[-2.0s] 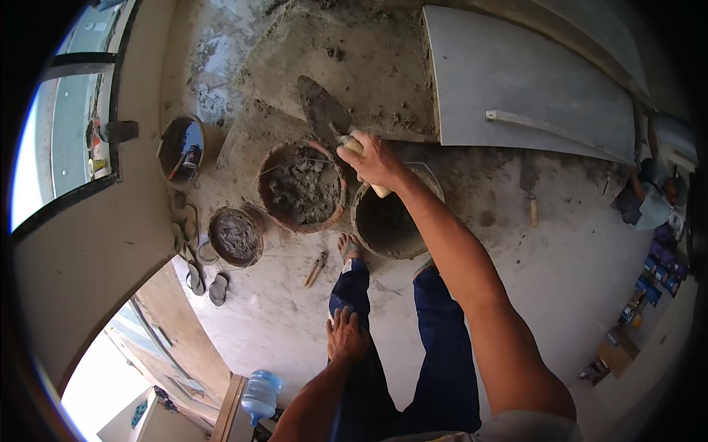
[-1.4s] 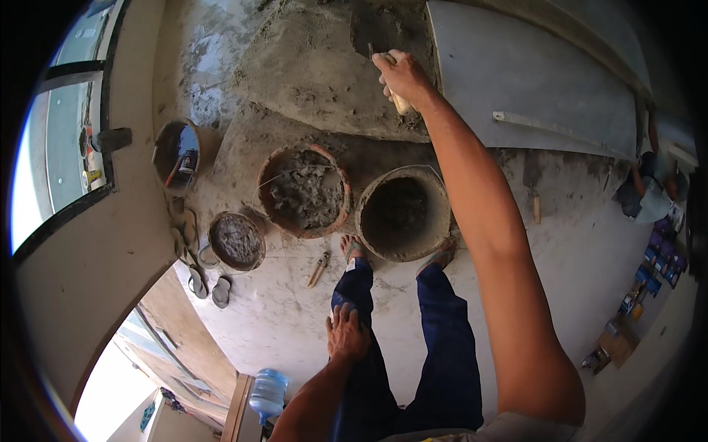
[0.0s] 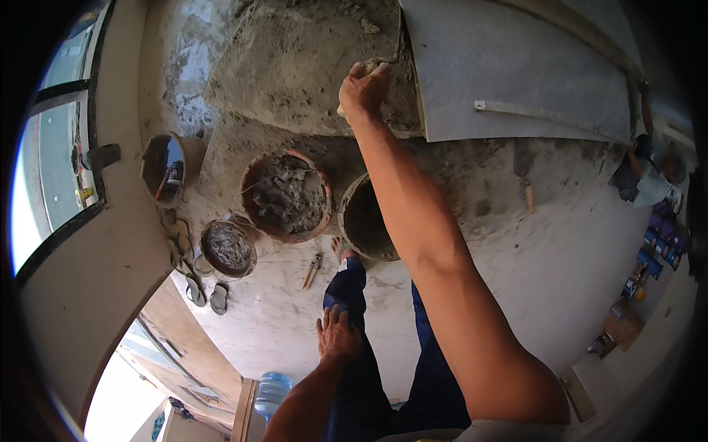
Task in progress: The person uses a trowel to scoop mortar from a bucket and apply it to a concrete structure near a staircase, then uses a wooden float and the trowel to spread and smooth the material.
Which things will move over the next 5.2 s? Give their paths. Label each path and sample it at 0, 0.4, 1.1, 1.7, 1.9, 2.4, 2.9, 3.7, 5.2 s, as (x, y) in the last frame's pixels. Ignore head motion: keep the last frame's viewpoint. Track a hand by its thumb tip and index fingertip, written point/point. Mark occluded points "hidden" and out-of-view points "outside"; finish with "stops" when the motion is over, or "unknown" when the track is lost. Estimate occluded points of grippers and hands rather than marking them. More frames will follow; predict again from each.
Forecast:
wooden-handled pointed trowel: (387, 60) (384, 58) (384, 57) (378, 77) (381, 86) (384, 98) (395, 61) (400, 81) (317, 61)
right hand: (361, 63)/(372, 67) (351, 63)/(373, 61) (348, 59)/(370, 60) (344, 74)/(356, 76) (346, 85)/(369, 86) (371, 121)/(374, 120) (377, 72)/(392, 72) (385, 93)/(387, 101) (324, 40)/(319, 47)

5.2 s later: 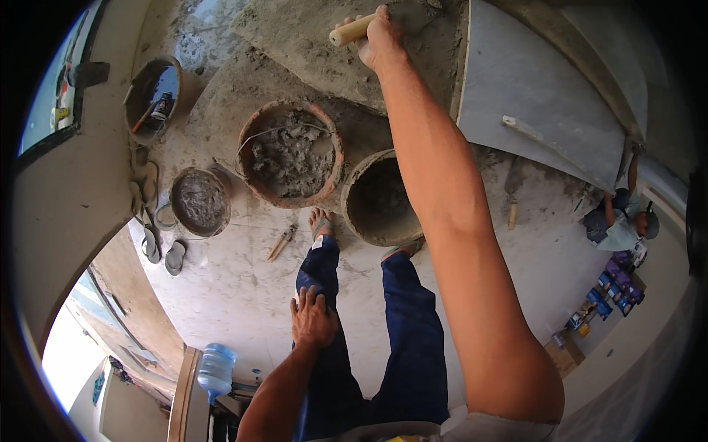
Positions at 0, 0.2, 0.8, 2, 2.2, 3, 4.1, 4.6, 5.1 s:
wooden-handled pointed trowel: (363, 27) (341, 6) (415, 188) (438, 65) (443, 67) (435, 68) (419, 166) (393, 225) (444, 294)
left hand: (328, 311)/(321, 298) (324, 309)/(317, 296) (322, 308)/(314, 294) (324, 309)/(317, 297) (324, 309)/(316, 296) (323, 308)/(316, 298) (325, 313)/(317, 302) (327, 313)/(318, 299) (362, 191)/(365, 168)
right hand: (380, 9)/(369, 14) outside (386, 227)/(396, 214) (399, 74)/(425, 69) (407, 73)/(431, 69) (396, 73)/(423, 71) (381, 190)/(404, 182) (376, 268)/(388, 256) (422, 314)/(427, 312)

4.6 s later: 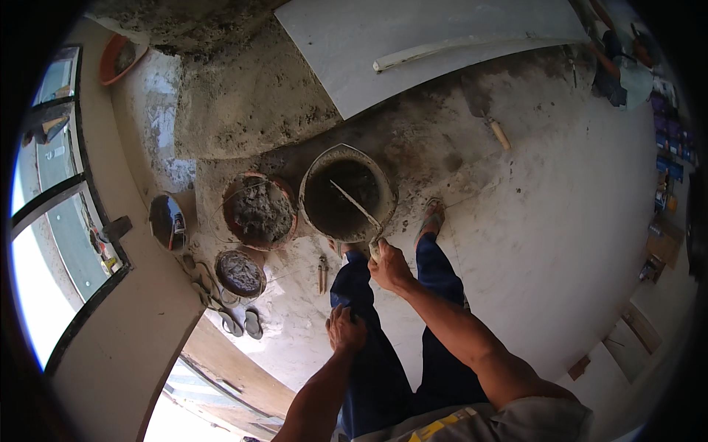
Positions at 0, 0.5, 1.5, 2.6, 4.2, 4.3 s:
wooden-handled pointed trowel: (367, 218) (470, 252) (514, 301) (546, 306) (560, 323) (566, 317)
grey cement-coated bucket with wire handle: (346, 196) (345, 197) (370, 216) hidden hidden hidden
left hand: (359, 317)/(350, 307) (323, 206)/(312, 189) (364, 240)/(343, 244) (386, 405)/(387, 405) (522, 324)/(516, 322) (529, 319)/(523, 318)
right hand: (371, 260)/(378, 246) (453, 283)/(460, 279) (498, 322)/(500, 323) (533, 322)/(535, 316) (553, 327)/(550, 329) (558, 323)/(556, 325)

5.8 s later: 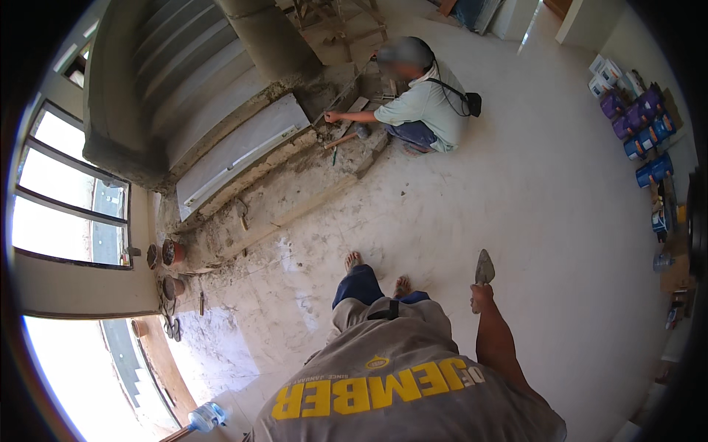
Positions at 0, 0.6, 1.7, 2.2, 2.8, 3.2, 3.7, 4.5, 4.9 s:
wooden-handled pointed trowel: (485, 274) (424, 258) (467, 286) (459, 278) (456, 285) (449, 284) stops
grey cement-coated bucket with wire handle: hidden (341, 355) (337, 344) (326, 337) (324, 339) (322, 343) (319, 337) stops
left hand: (311, 347)/(312, 350) (340, 367)/(339, 369) (335, 352)/(333, 352) (321, 351)/(321, 353) (317, 350)/(319, 352) (319, 350)/(320, 352) (316, 349)/(317, 350) (316, 340)/(317, 342) (318, 323)/(318, 325)
right hand: (471, 285)/(475, 286) (422, 280)/(433, 271) (458, 306)/(462, 300) (447, 295)/(454, 295) (444, 302)/(455, 302) (442, 299)/(453, 297) (439, 297)/(452, 295) (440, 299)/(450, 298) (436, 299)/(446, 297)

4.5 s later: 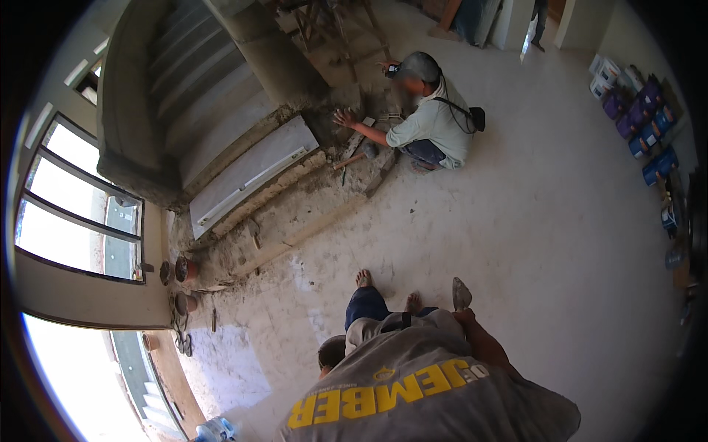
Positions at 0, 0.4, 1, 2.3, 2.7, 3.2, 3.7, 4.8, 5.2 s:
wooden-handled pointed trowel: (461, 297) (457, 297) (460, 298) (461, 296) (463, 297) (449, 277) (428, 239) (405, 104) (383, 125)
grey cement-coated bucket with wire handle: (333, 352) (331, 353) (330, 351) (333, 352) (333, 348) (323, 339) (307, 284) (321, 201) (326, 213)
left hand: (327, 357)/(328, 359) (330, 340)/(330, 342) (328, 352)/(328, 353) (329, 356)/(328, 358) (329, 357)/(328, 358) (311, 341)/(313, 341) (293, 290)/(295, 292) (309, 205)/(314, 211) (331, 222)/(334, 229)
right hand: (450, 314)/(460, 312) (445, 314)/(456, 312) (451, 313)/(460, 314) (447, 313)/(460, 312) (452, 317)/(456, 313) (444, 296)/(452, 297) (427, 255)/(433, 255) (414, 106)/(418, 103) (390, 126)/(394, 123)

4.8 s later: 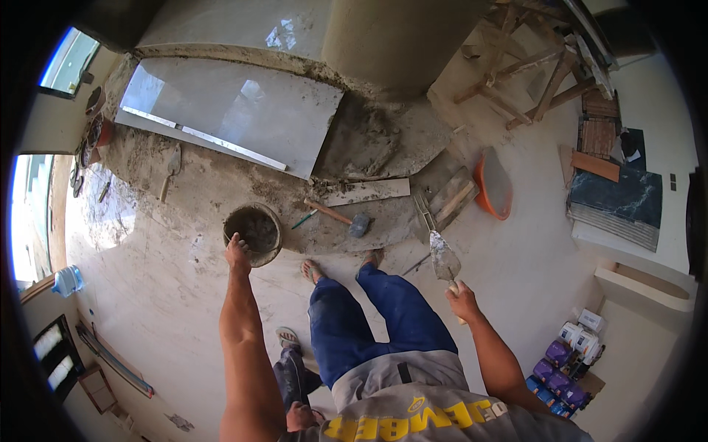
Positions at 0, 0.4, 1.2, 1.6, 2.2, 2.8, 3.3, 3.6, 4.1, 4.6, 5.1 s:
wooden-handled pointed trowel: (447, 265) (403, 243) (397, 206) (399, 221) (385, 205) (380, 197) (374, 168) (379, 180) (372, 233) (370, 170) (358, 125)
grey cement-coated bucket with wire handle: (253, 234) (253, 236) (243, 239) (275, 257) (321, 260) (321, 258) stops
left hand: (235, 232)/(238, 234) (246, 262)/(244, 264) (262, 258)/(263, 253) (291, 279)/(291, 274) (334, 285)/(326, 279) (333, 282)/(333, 278) stops
right hand: (446, 290)/(455, 284) (404, 264)/(413, 256) (397, 224)/(404, 221) (398, 238)/(403, 239) (384, 224)/(389, 221) (376, 212)/(383, 207) (374, 181)/(382, 175) (377, 198)/(386, 188) (381, 237)/(384, 225) (364, 166)/(366, 171) (349, 121)/(352, 125)

